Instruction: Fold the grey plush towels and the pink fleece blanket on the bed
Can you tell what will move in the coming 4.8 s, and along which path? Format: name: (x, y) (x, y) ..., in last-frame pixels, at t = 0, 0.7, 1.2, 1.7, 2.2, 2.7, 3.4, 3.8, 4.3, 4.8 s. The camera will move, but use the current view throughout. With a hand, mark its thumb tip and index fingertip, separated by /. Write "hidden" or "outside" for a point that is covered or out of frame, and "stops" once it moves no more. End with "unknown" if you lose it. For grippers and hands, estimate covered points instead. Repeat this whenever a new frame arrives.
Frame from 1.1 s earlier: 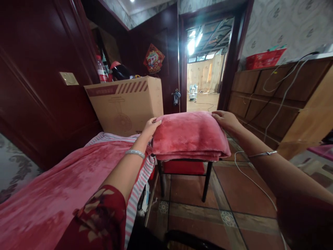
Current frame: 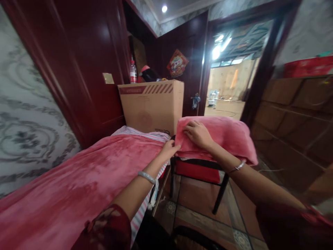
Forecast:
folded pink fleece blanket: (216, 138) (135, 182) hidden hidden hidden hidden hidden hidden hidden hidden
left hand: (182, 146)/(180, 147) outside unknown
right hand: (186, 131)/(183, 132) (136, 185)/(133, 185) (78, 232)/(75, 233) outside outside outside outside outside outside (43, 227)/(31, 230)

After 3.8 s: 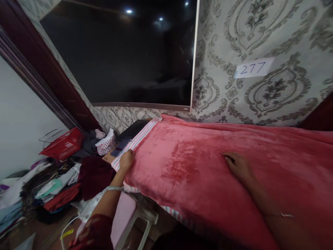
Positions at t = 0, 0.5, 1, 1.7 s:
left hand: (134, 153)/(133, 155) (165, 141)/(163, 136) (190, 140)/(189, 134) (246, 134)/(243, 128)
right hand: (225, 157)/(220, 156) (225, 153)/(218, 151) (246, 151)/(238, 144) (278, 159)/(276, 149)

